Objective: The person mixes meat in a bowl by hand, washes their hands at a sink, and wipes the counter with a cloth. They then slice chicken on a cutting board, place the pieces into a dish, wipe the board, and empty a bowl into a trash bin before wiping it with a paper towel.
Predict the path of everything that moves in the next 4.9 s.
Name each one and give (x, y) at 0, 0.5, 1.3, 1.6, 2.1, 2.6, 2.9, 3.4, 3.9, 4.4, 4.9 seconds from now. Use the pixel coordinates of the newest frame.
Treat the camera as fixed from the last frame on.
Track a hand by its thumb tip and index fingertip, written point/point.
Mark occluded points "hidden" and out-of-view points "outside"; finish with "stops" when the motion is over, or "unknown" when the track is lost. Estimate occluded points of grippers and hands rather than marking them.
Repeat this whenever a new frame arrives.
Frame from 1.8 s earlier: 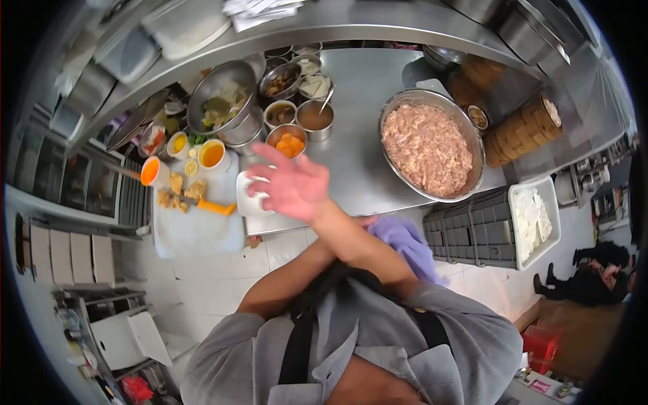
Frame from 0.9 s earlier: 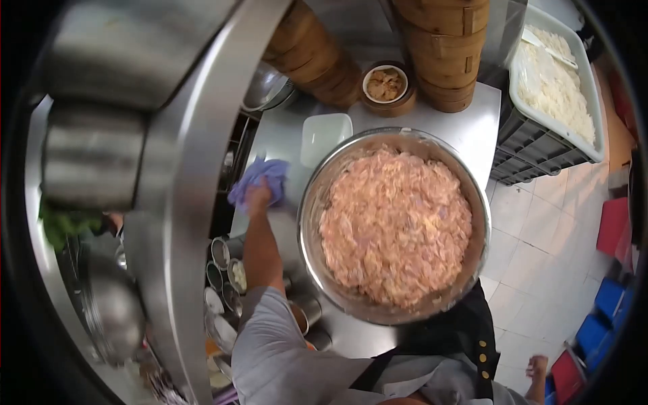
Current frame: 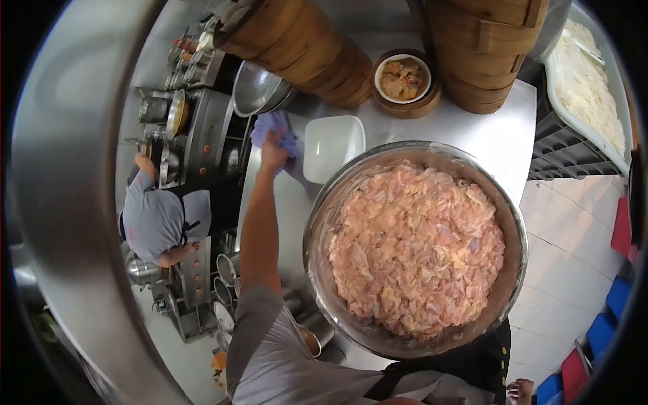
purple cloth: (273, 134) (262, 130) (261, 162) (259, 243) (306, 285) (410, 376) (344, 288) outside (340, 292) (439, 359) (422, 393)
left hand: (282, 145)/(279, 124) (275, 130)/(268, 128) (263, 179)/(266, 168) (266, 254)/(266, 244) (343, 298)/(338, 294) outside outside outside (372, 317)/(362, 310) (399, 394)/(387, 380) outside
right hand: (517, 381)/(517, 379) (520, 380)/(518, 380) (525, 362)/(524, 358) (528, 352)/(525, 349) (546, 304)/(544, 298) (392, 385)/(388, 381) (323, 305)/(305, 299) outside (479, 385)/(469, 369) (402, 372)/(400, 363) outside/(399, 402)

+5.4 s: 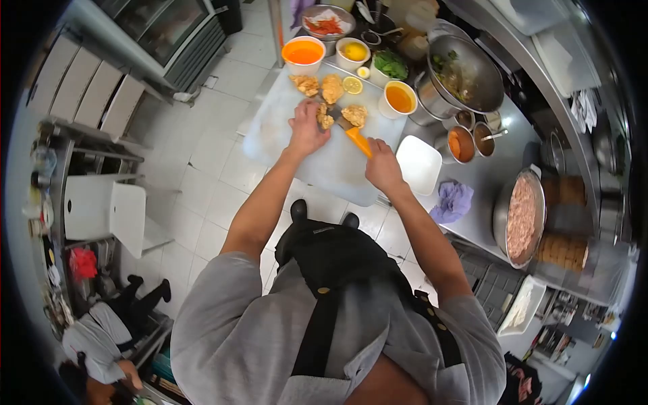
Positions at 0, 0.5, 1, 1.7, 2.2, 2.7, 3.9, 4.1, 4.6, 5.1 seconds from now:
orange-handled knife: (347, 128) (350, 161) (342, 167) (334, 157) (343, 145) (457, 212) (371, 165) (376, 168) (358, 158) (332, 144)
small fried chicken piece: (324, 116) (321, 149) (321, 148) (324, 148) (327, 147) (402, 163) (415, 165) stops
fried chicken piece: (354, 115) (354, 115) (354, 115) (354, 115) (354, 115) (354, 115) (333, 147) (333, 147) (331, 146) (336, 143)
left hand: (327, 129)/(318, 103) (322, 163)/(309, 140) (321, 160)/(311, 140) (324, 159)/(316, 140) (324, 157)/(323, 133) (395, 165)/(408, 148) (323, 160)/(324, 141) stops
right hand: (374, 157)/(372, 138) (370, 193)/(378, 184) (367, 202)/(377, 195) (353, 185)/(366, 179) (371, 182)/(379, 174) (448, 248)/(449, 251) (396, 189)/(405, 181) (402, 194)/(411, 184) (378, 184)/(387, 175) (356, 170)/(364, 160)

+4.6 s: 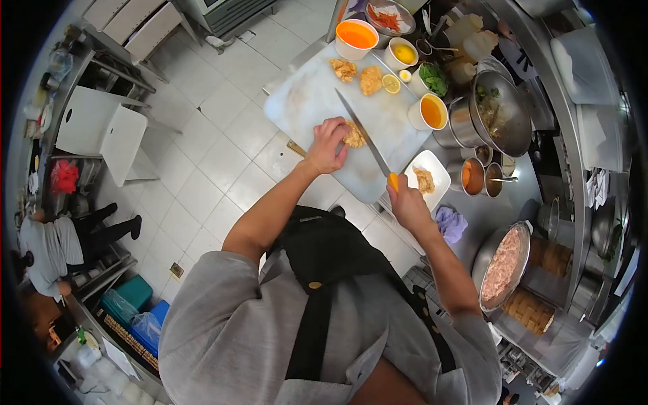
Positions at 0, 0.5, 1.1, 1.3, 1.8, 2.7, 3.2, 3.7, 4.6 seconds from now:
orange-handled knife: (377, 154) (355, 131) (371, 158) (366, 158) (359, 147) (371, 153) (366, 141) (401, 154) (442, 220)
fried chicken piece: (353, 134) (359, 132) (362, 130) (362, 129) (362, 129) (360, 130) (363, 130) (355, 128) (424, 180)
left hand: (343, 145)/(351, 128) (344, 143)/(351, 125) (343, 142)/(344, 126) (343, 142)/(343, 126) (342, 139)/(342, 125) (344, 143)/(346, 117) (346, 140)/(348, 115) (342, 145)/(333, 112) (396, 117)/(405, 94)
right hand: (387, 185)/(399, 180) (370, 165)/(380, 159) (385, 192)/(398, 187) (382, 194)/(394, 190) (379, 183)/(388, 178) (383, 184)/(395, 182) (377, 172)/(388, 167) (400, 192)/(410, 188) (433, 250)/(439, 252)

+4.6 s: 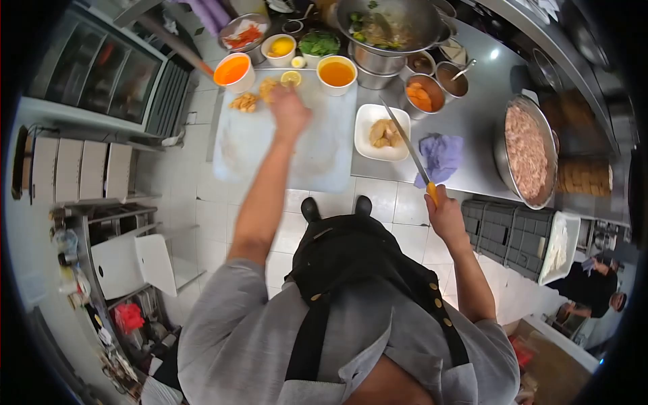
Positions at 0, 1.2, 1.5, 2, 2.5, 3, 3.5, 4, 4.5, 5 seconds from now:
orange-handled knife: (415, 159) (304, 141) (312, 154) (301, 143) (312, 161) (308, 159) (290, 150) (314, 157) (327, 166) (426, 162)
fried chicken piece: (270, 90) (292, 144) (291, 144) (293, 144) (293, 144) (293, 143) (294, 142) (290, 144) (298, 136) (389, 133)
left hand: (306, 105)/(296, 81) (290, 153)/(282, 139) (291, 153)/(281, 138) (288, 152)/(280, 137) (286, 152)/(280, 140) (285, 150)/(278, 139) (280, 148)/(276, 140) (281, 157)/(267, 143) (312, 135)/(286, 123) (373, 136)/(364, 115)
right hand: (426, 194)/(435, 190) (325, 167)/(334, 157) (334, 182)/(345, 171) (320, 172)/(330, 161) (334, 187)/(344, 179) (328, 190)/(338, 180) (314, 176)/(322, 166) (335, 186)/(343, 174) (341, 186)/(343, 186) (432, 198)/(441, 193)

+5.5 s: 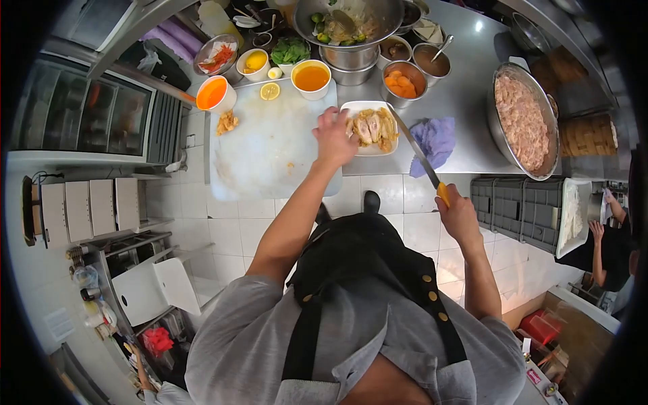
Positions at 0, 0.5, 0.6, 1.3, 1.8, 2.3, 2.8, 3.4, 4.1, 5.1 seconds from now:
orange-handled knife: (425, 162) (312, 145) (321, 153) (299, 139) stops
fried chicken piece: (227, 123) (226, 123) (231, 123) (242, 137) stops
small steel mixing bowl: (530, 32) (530, 32) (530, 32) (530, 32) (528, 33) (529, 32) (509, 23) (488, 28) stops
left hand: (352, 134)/(347, 113) (224, 134)/(208, 121) (239, 129)/(224, 115) (363, 147)/(362, 122) (386, 161)/(369, 152) (360, 129)/(347, 123) (359, 148)/(345, 147) (346, 138)/(334, 129) (345, 140)/(336, 135) (368, 124)/(360, 117)
right hand: (439, 197)/(447, 190) (336, 182)/(338, 161) (344, 183)/(348, 162) (506, 104)/(502, 96) (530, 50)/(532, 49) (527, 40)/(528, 40) (513, 39)/(510, 36) (477, 80)/(468, 73) (363, 134)/(363, 121) (407, 115)/(404, 106)

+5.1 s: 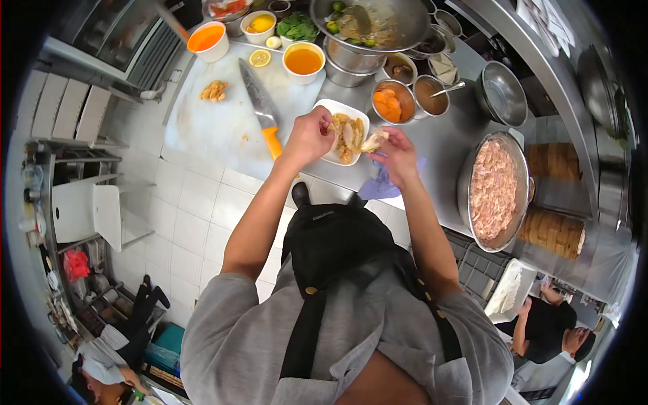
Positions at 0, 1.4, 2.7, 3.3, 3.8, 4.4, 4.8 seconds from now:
purple cloth: (385, 182) (397, 183) (397, 174) stops
orange-handled knife: (264, 113) (264, 113) (253, 139) (247, 126) (252, 144) (249, 136) (278, 130)
fried chicken piece: (213, 91) (213, 91) (226, 128) (224, 129) (229, 125) stops
left hand: (335, 129)/(330, 119) (293, 123)/(276, 106) (227, 136)/(218, 123) (223, 137)/(214, 121) (226, 132)/(218, 115) (229, 129)/(220, 115) (224, 145)/(210, 117)
right hand: (379, 136)/(381, 126) (412, 169)/(417, 150) (263, 164)/(273, 156) (256, 154)/(267, 145) (263, 176)/(275, 167) (262, 163)/(271, 157) (284, 166)/(296, 156)

